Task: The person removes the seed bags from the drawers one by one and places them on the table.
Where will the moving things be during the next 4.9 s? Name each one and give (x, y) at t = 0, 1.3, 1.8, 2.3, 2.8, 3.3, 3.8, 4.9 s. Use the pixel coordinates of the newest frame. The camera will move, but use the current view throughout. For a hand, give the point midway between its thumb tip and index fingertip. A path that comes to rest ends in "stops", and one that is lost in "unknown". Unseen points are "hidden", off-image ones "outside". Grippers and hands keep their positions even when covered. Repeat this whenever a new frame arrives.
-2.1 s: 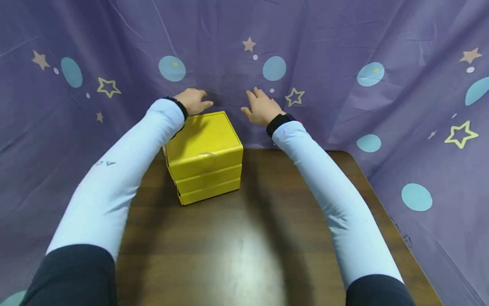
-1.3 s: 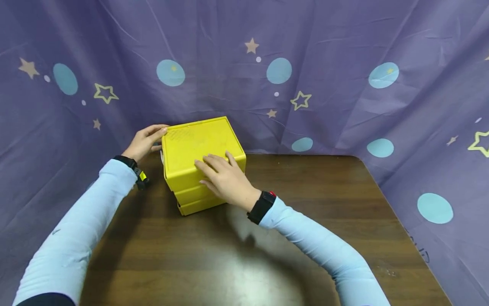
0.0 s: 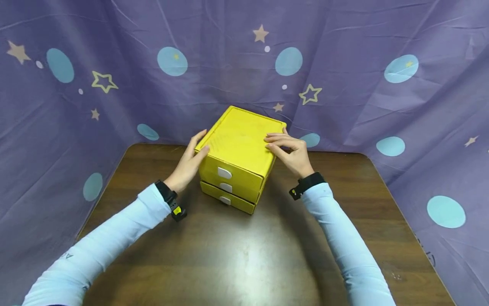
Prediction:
yellow drawer cabinet: (240, 156) (264, 151) (270, 154) (269, 140) stops
yellow drawer with white handle: (228, 176) (228, 176) (228, 176) (228, 176) (262, 166) (265, 172) (266, 189) (275, 187)
left hand: (212, 138) (244, 151) (245, 154) (266, 177) (266, 170) (263, 185) (265, 217) (258, 180)
right hand: (274, 145) (299, 142) (299, 153) (298, 148) stops

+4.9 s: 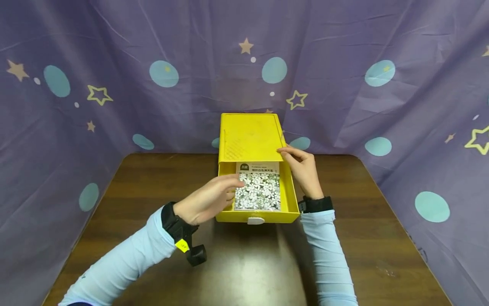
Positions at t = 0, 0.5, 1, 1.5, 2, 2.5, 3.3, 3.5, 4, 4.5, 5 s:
white flower seed packet: (258, 187) (263, 183) (265, 183) (267, 184) (267, 178) (231, 190) (142, 191) (143, 191) (144, 185) (145, 184) (149, 190)
left hand: (248, 184) (251, 182) (253, 179) (260, 185) (255, 183) (211, 195) (130, 194) (131, 196) (131, 191) (136, 191) (206, 168)

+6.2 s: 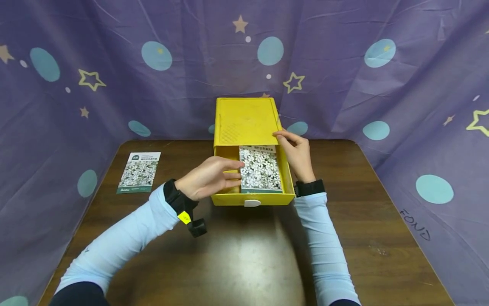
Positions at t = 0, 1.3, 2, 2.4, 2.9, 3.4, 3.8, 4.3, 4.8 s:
yellow drawer with white handle: (252, 176) (252, 176) (252, 176) (252, 176) (252, 176) (252, 176) (252, 176) (255, 174) (250, 158)
white flower seed packet: (260, 169) (170, 152) (176, 173) (176, 173) (177, 172) (172, 171) stops
left hand: (246, 164) (160, 159) (168, 176) (168, 182) (177, 176) (180, 177) (214, 196) (222, 200) (221, 162)

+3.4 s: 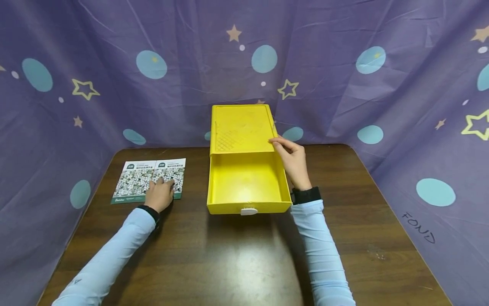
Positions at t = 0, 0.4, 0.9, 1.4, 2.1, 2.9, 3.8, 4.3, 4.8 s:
yellow drawer with white handle: (248, 184) (248, 184) (251, 181) (246, 165) (245, 159) stops
yellow drawer with white handle: hidden hidden hidden (244, 177) (244, 177) (245, 175) (250, 199) stops
left hand: (176, 184) (210, 204) (218, 207) (217, 169) (221, 164) (246, 179) (250, 233) (250, 224) (245, 191)

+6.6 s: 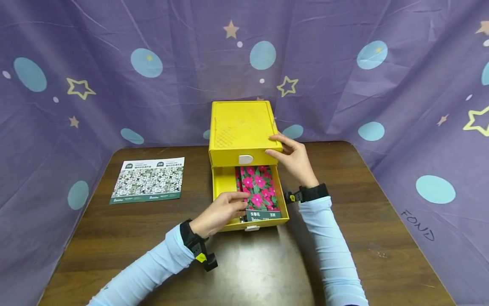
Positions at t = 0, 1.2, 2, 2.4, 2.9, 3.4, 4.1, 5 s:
pink flower seed packet: (259, 192) (149, 222) (120, 234) (120, 232) stops
left hand: (252, 198) (135, 225) (104, 239) (104, 236) (108, 234) (184, 200) (245, 199) (241, 197)

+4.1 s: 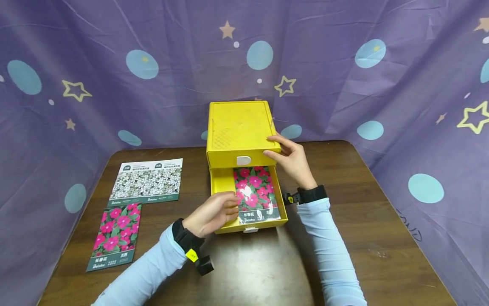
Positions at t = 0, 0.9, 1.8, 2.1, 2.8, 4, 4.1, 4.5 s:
pink flower seed packet: (256, 195) (255, 191) (177, 216) (162, 230) (159, 230) stops
left hand: (243, 200) (240, 199) (161, 230) (148, 240) (148, 245) (237, 252) (239, 244) (239, 221)

